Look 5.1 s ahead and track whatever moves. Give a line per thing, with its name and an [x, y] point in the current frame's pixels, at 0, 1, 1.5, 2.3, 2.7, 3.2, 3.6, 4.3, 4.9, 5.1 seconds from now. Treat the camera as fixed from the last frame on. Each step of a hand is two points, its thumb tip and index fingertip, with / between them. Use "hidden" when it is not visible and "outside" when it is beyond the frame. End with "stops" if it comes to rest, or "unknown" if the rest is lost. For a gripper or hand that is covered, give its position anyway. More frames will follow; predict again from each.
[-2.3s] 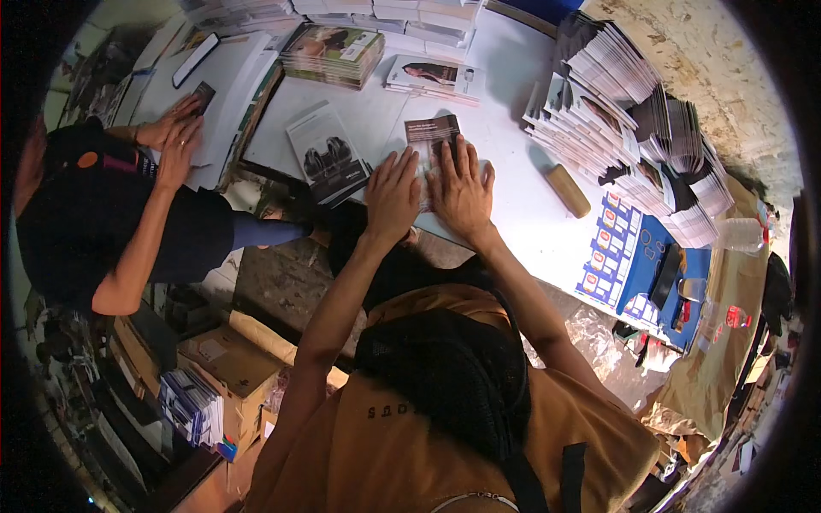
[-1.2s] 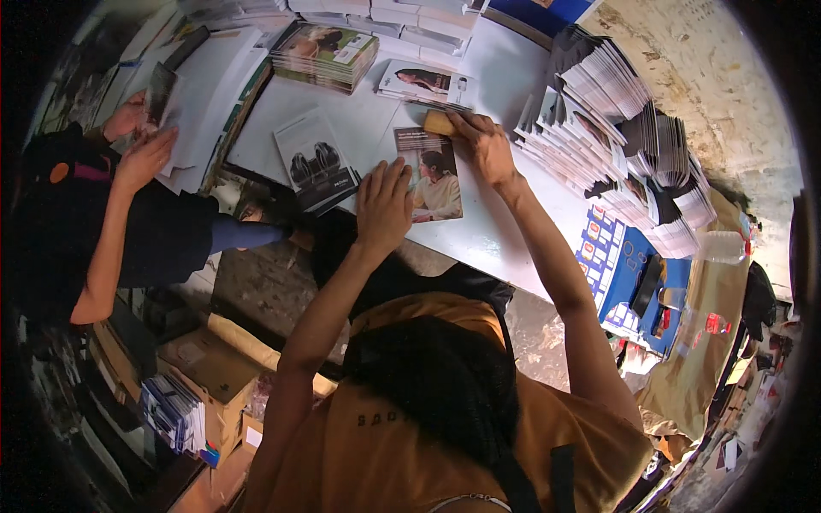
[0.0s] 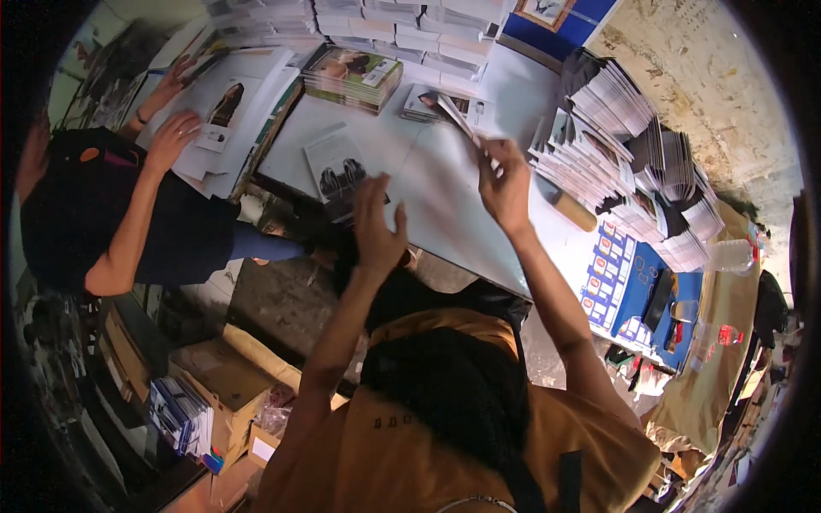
brown cardboard tube: [575, 212] [561, 235] [600, 227] stops
folded printed brochure: [459, 122] [449, 100] stops
folded printed brochure: [339, 171] [432, 243] [429, 247] [444, 244] [443, 244] [482, 223] [481, 209] [467, 209] [453, 208] [452, 207]
left hand: [398, 201]/[386, 172] [404, 213]/[416, 192] [407, 214]/[420, 194] [429, 218]/[439, 185] [432, 220]/[438, 185] [451, 262]/[489, 208] [483, 241]/[483, 200] [468, 214]/[447, 178] [433, 218]/[430, 191] [434, 219]/[431, 192]
right hand: [482, 153]/[477, 134] [542, 255]/[569, 217] [581, 223]/[601, 221] [446, 266]/[457, 253] [440, 262]/[451, 252] [508, 187]/[500, 184] [520, 202]/[519, 203] [484, 216]/[499, 184] [449, 220]/[461, 184] [444, 220]/[456, 185]

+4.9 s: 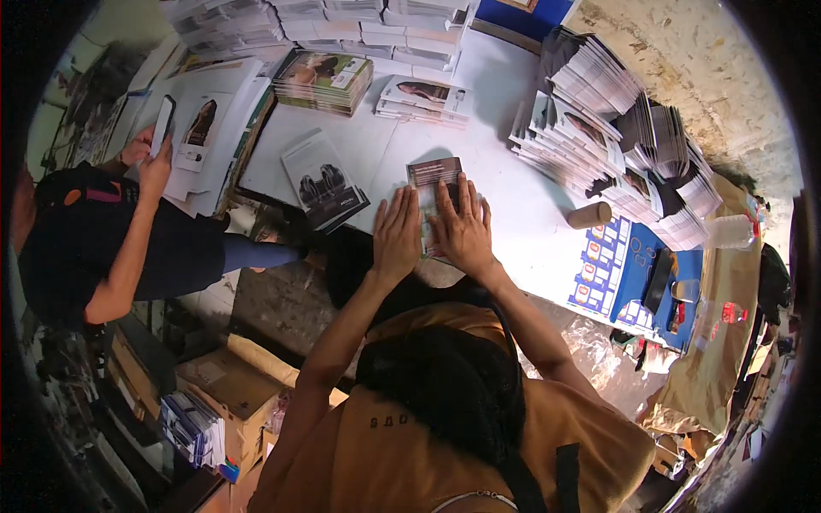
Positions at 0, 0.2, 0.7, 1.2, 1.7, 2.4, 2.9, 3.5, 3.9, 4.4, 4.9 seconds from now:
brown cardboard tube: [589, 215] [589, 215] [589, 215] [589, 215] [589, 215] [480, 222] [469, 235] [552, 211] [553, 208] [560, 216] [573, 210]
folded printed brochure: [436, 203] [435, 203] [434, 202] [433, 202] [436, 203] [439, 205] [439, 204] [434, 228] [444, 180] [425, 90] [425, 90]
folded printed brochure: [321, 180] [321, 180] [321, 180] [321, 180] [321, 180] [321, 180] [321, 180] [321, 180] [321, 180] [321, 180] [396, 227]
left hand: [418, 214]/[413, 187] [419, 215]/[414, 188] [418, 213]/[413, 186] [418, 212]/[417, 189] [421, 214]/[420, 191] [416, 217]/[418, 190] [417, 218]/[417, 192] [418, 217]/[436, 188] [424, 162]/[431, 153] [405, 138]/[407, 99] [374, 235]/[382, 222]

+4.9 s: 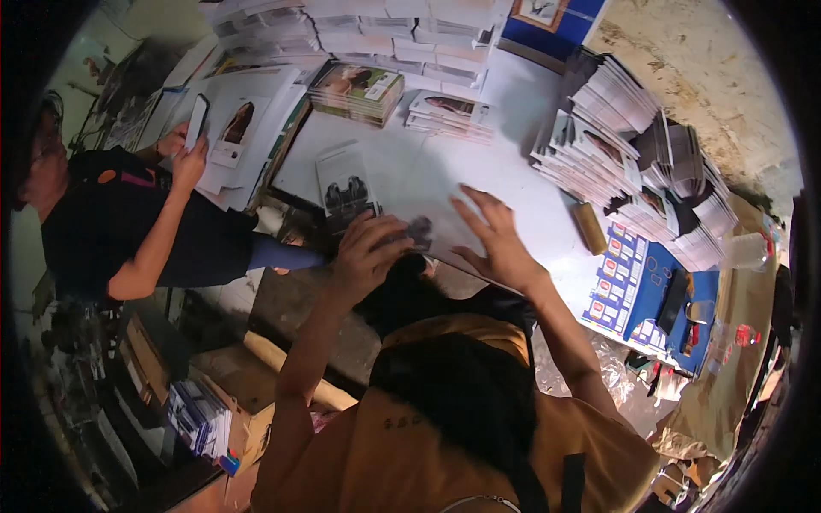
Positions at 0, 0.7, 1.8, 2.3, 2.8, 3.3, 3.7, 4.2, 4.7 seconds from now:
brown cardboard tube: [590, 228] [590, 228] [590, 228] [590, 228] [590, 228] [590, 228] [590, 228] [583, 221] [483, 169]
folded printed brochure: [417, 235] [430, 254] [497, 220] [477, 215] [465, 218] [465, 218] [464, 218] [471, 220] [472, 222]
left hand: [396, 242]/[404, 230] [420, 234]/[431, 198] [498, 268]/[499, 214] [461, 221]/[448, 192] [447, 229]/[444, 201] [451, 232]/[446, 204] [452, 234]/[448, 206] [452, 241]/[448, 205] [451, 242]/[448, 206]
right hand: [460, 238]/[454, 202] [435, 285]/[446, 262] [542, 196]/[537, 203] [483, 227]/[499, 192] [467, 233]/[475, 200] unknown

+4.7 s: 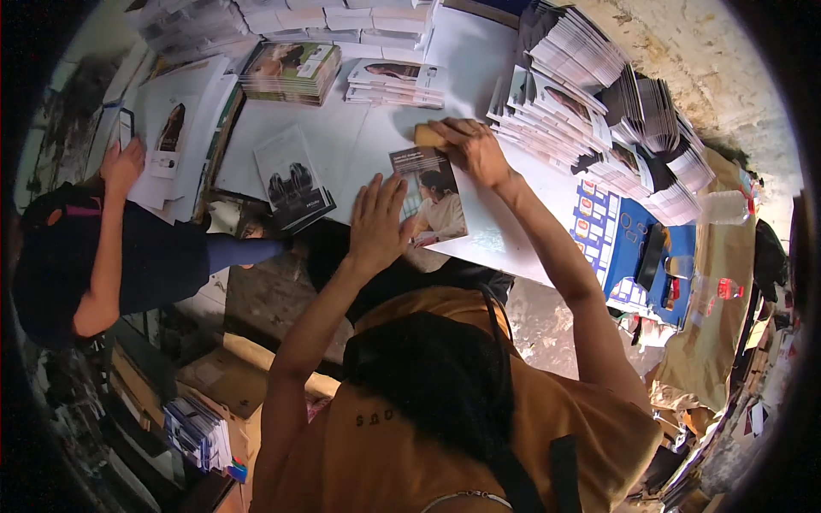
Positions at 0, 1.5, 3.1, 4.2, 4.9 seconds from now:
brown cardboard tube: [436, 135] [571, 211] [594, 204] stops
folded printed brochure: [430, 194] [395, 73] stops
folded printed brochure: [291, 180] [291, 180] [392, 190] [438, 194] [434, 193]
left hand: [410, 216]/[402, 179] [316, 177]/[300, 138] [384, 232]/[390, 152] [424, 206]/[408, 174] [421, 216]/[412, 185]
right hand: [443, 146]/[432, 116] [563, 218]/[585, 209] [459, 184]/[447, 182] [456, 207]/[472, 170] [440, 206]/[453, 170]

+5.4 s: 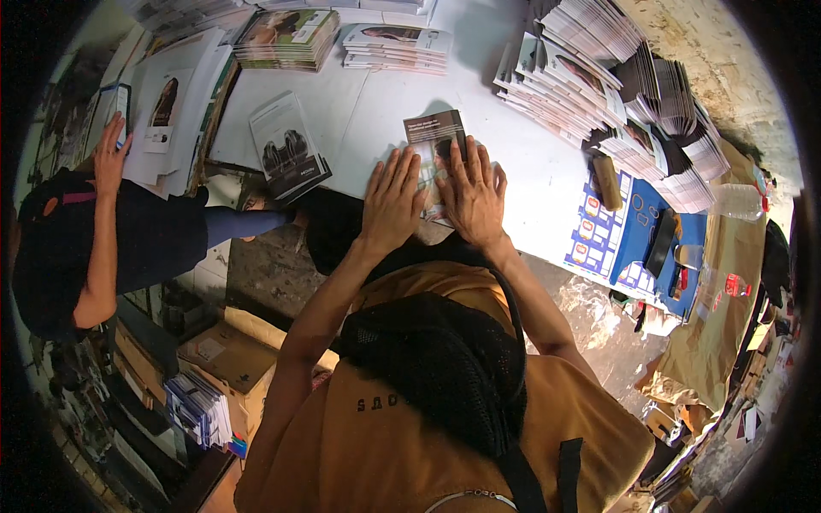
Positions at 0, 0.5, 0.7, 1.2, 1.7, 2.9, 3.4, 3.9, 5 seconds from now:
brown cardboard tube: [607, 182] [607, 182] [600, 164] [489, 192] [469, 161] [564, 181] stops
folded printed brochure: [436, 163] [438, 162] [444, 163] [443, 164] [437, 163] [391, 38] [398, 37] stops
folded printed brochure: [287, 145] [287, 145] [287, 145] [287, 145] [287, 145] [287, 145] [367, 179] [382, 200] [441, 154]
left hand: [423, 186]/[414, 153] [423, 189]/[414, 153] [423, 189]/[414, 152] [421, 190]/[415, 156] [420, 189]/[413, 156] [393, 175]/[360, 134] [360, 199]/[370, 190] [377, 192]/[373, 143] [440, 237]/[465, 175]

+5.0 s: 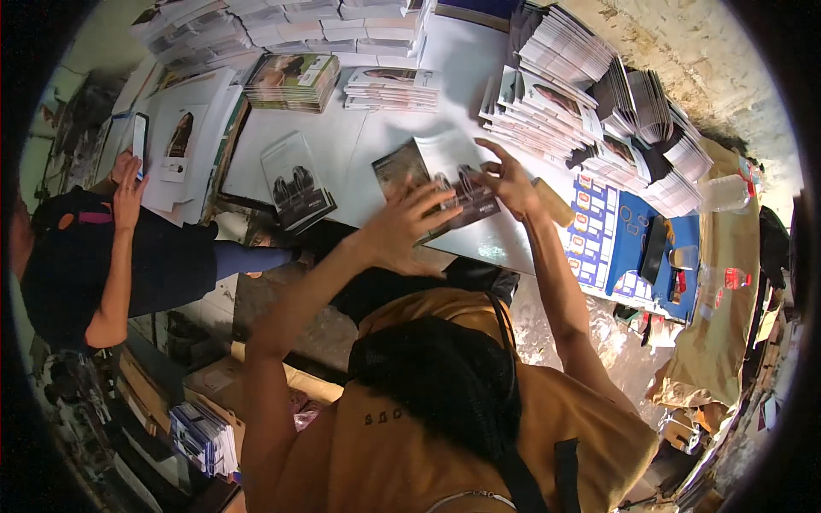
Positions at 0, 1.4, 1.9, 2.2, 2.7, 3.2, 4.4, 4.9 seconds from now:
brown cardboard tube: [553, 203] [553, 203] [553, 203] [553, 203] [553, 203] [553, 203] [497, 223] [561, 207]
folded printed brochure: [435, 183] [416, 190] [417, 190] [418, 189] [417, 189] [418, 190] [426, 193] [407, 106]
left hand: [438, 260]/[457, 201] [413, 223]/[400, 190] [413, 224]/[401, 193] unknown
right hand: [473, 171]/[472, 149] [426, 216]/[421, 179] [426, 217]/[421, 182] [428, 217]/[421, 182] [427, 218]/[420, 183] [439, 218]/[435, 177] [509, 240]/[498, 214] [552, 221]/[563, 198]

